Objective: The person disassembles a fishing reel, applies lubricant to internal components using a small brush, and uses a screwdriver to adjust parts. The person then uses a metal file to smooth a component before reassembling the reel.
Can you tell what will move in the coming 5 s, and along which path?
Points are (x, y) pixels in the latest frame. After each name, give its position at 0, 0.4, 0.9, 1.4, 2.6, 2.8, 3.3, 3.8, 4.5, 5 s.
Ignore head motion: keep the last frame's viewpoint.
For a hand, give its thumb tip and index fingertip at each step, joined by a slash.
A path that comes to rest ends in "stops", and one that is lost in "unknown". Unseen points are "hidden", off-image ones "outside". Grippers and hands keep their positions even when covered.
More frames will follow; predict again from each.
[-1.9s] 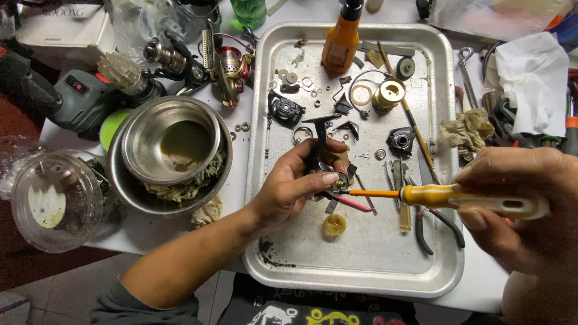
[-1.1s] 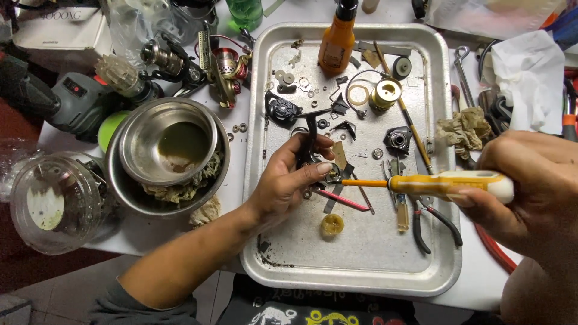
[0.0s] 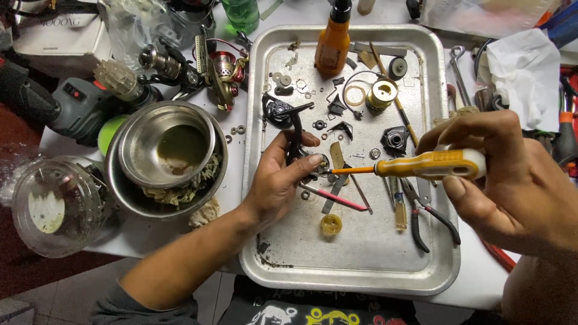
yellow and white screwdriver: (411, 167) (411, 164) (434, 134) (407, 144) (376, 154) (397, 158) (413, 171) (410, 165) (415, 147) (393, 149)
black fishing reel body: (301, 150) (300, 149) (284, 151) (271, 155) (277, 159) (279, 159) (281, 161) (284, 159) (281, 158) (276, 155)
flat tan strip: (337, 155) (337, 155) (337, 155) (337, 155) (327, 163) stops
left hand: (316, 159)/(313, 142) (317, 159)/(311, 142) (285, 141)/(292, 134) (274, 135)/(286, 134) (284, 142)/(296, 138) (286, 144)/(297, 141) (288, 142)/(300, 141) (289, 135)/(306, 147) (286, 131)/(309, 148) (277, 132)/(305, 142)
right hand: (451, 174)/(453, 132) (435, 173)/(460, 169) (443, 126)/(460, 111) (404, 150)/(416, 127) (379, 171)/(384, 140) (396, 163)/(404, 143) (400, 175)/(415, 163) (404, 164)/(418, 151) (412, 146)/(428, 136) (392, 153)/(404, 135)

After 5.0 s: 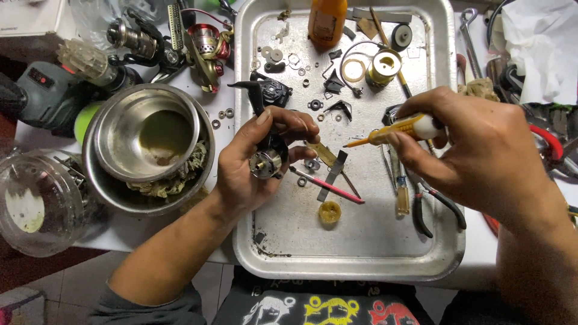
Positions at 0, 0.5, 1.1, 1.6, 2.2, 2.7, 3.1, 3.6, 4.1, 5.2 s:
yellow and white screwdriver: (396, 133) (389, 133) (359, 120) (362, 119) (421, 122) (424, 122) (426, 122) (416, 129) (431, 149) (413, 157)
black fishing reel body: (265, 144) (242, 135) (232, 129) (251, 135) (290, 152) (288, 154) (286, 155) (287, 153) (290, 145) (296, 143)
left hand: (265, 117)/(297, 128) (237, 106)/(272, 107) (228, 98)/(259, 105) (263, 110)/(275, 118) (306, 133)/(313, 133) (310, 141)/(313, 137) (308, 139)/(313, 138) (308, 139)/(310, 136) (300, 128)/(306, 125) (306, 136)/(310, 129)
right hand: (395, 137)/(408, 116) (389, 140)/(401, 113) (369, 134)/(373, 101) (372, 137)/(373, 100) (449, 133)/(459, 88) (457, 126)/(464, 89) (462, 129)/(470, 87) (447, 146)/(444, 110) (454, 175)/(469, 122) (427, 173)/(440, 126)

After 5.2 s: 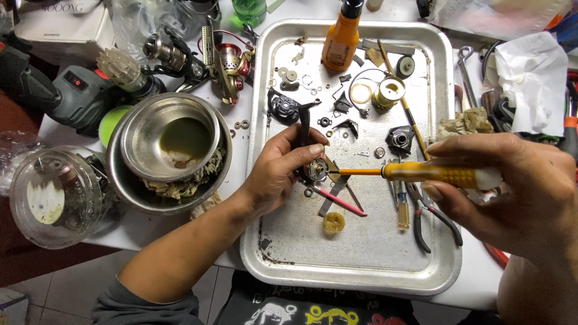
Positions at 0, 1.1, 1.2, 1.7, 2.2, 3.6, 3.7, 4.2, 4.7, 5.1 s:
yellow and white screwdriver: (417, 172) (406, 157) (406, 157) (404, 162) (402, 159) (394, 151) stops
black fishing reel body: (309, 154) (302, 146) (303, 146) (305, 147) (301, 145) (296, 138) stops
left hand: (320, 149)/(323, 142) (312, 141)/(315, 133) (313, 142)/(316, 134) (314, 143)/(316, 134) (313, 141)/(313, 131) (308, 135)/(304, 127) stops
right hand: (430, 186)/(442, 145) (443, 163)/(459, 117) (448, 163)/(453, 129) (433, 166)/(466, 165) (435, 160)/(451, 152) (425, 162)/(437, 132) (422, 160)/(433, 143) (416, 163)/(431, 150) (417, 155)/(440, 151) (416, 162)/(429, 149)

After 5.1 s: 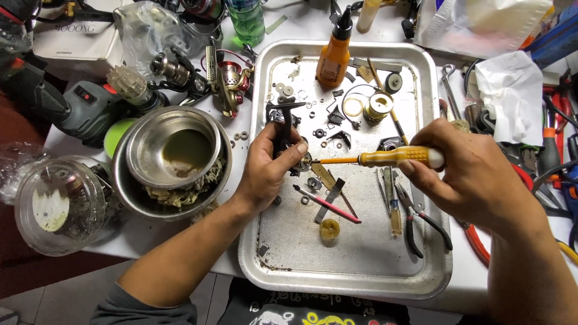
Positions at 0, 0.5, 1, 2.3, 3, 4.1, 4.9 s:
yellow and white screwdriver: (382, 158) (408, 152) (392, 158) (384, 161) (390, 166) (388, 161) (395, 171)
black fishing reel body: (291, 148) (292, 147) (297, 154) (299, 158) (299, 158) (297, 153) (299, 153)
left hand: (303, 147)/(298, 139) (303, 145)/(299, 139) (308, 151)/(305, 143) (312, 156)/(310, 150) (313, 158)/(308, 150) (312, 153)/(306, 145) (309, 150)/(306, 141)
right hand: (402, 168)/(414, 157) (439, 149)/(442, 142) (420, 158)/(429, 141) (409, 175)/(397, 155) (406, 185)/(427, 155) (400, 176)/(412, 152) (407, 189)/(413, 157)

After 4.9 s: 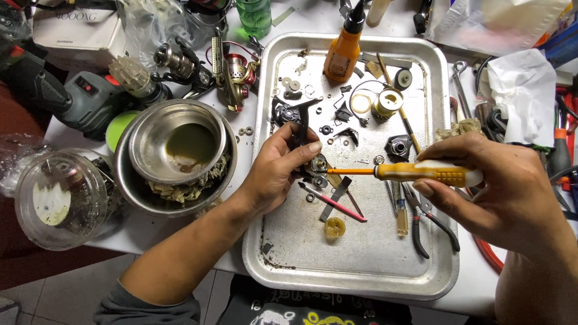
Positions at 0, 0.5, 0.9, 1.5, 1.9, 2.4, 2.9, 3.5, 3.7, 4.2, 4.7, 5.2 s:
yellow and white screwdriver: (406, 172) (406, 174) (397, 171) (390, 166) (391, 164) (387, 163) (389, 163) (426, 160) (414, 184) (380, 217) (375, 248) (375, 248)
black fishing reel body: (306, 150) (310, 154) (302, 148) (296, 145) (296, 144) (294, 144) (294, 142) (293, 138) (301, 150) (315, 167) (319, 170) (327, 176)
left hand: (316, 147)/(313, 139) (322, 152)/(317, 144) (318, 147)/(313, 138) (313, 140)/(306, 132) (313, 140)/(306, 134) (312, 139)/(305, 131) (310, 137)/(301, 133) (299, 129)/(299, 126) (306, 141)/(307, 136) (328, 167)/(326, 160) (338, 175)/(333, 167) (348, 182)/(337, 170)
right hand: (419, 190)/(426, 157) (418, 189)/(428, 163) (415, 193)/(426, 148) (416, 174)/(440, 161) (419, 161)/(441, 167) (413, 157)/(436, 172) (400, 175)/(414, 156) (441, 171)/(453, 155) (425, 202)/(436, 185) (383, 234)/(401, 216) (344, 194)/(349, 188) (349, 196)/(354, 196)

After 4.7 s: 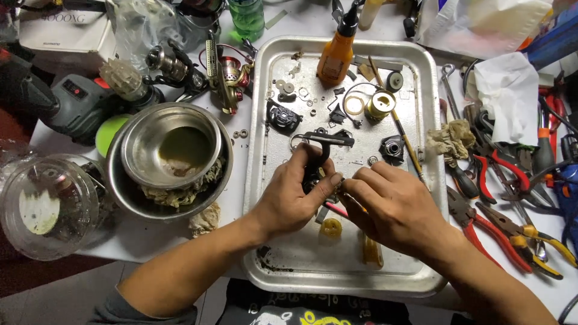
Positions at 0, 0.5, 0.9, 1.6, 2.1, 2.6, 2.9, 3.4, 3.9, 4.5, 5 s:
black fishing reel body: (318, 172) (325, 178) stops
left hand: (336, 177)/(331, 168) (346, 184)/(335, 171) (344, 184)/(334, 173) (348, 187)/(336, 174) stops
right hand: (342, 195)/(347, 189) (348, 197)/(351, 197) (346, 207)/(351, 198) (349, 202)/(351, 200) (348, 201)/(351, 199) (349, 206)/(350, 197) (347, 207)/(350, 198) (349, 200)/(355, 202) (348, 215)/(352, 203) (346, 208)/(351, 193) (353, 204)/(355, 204)

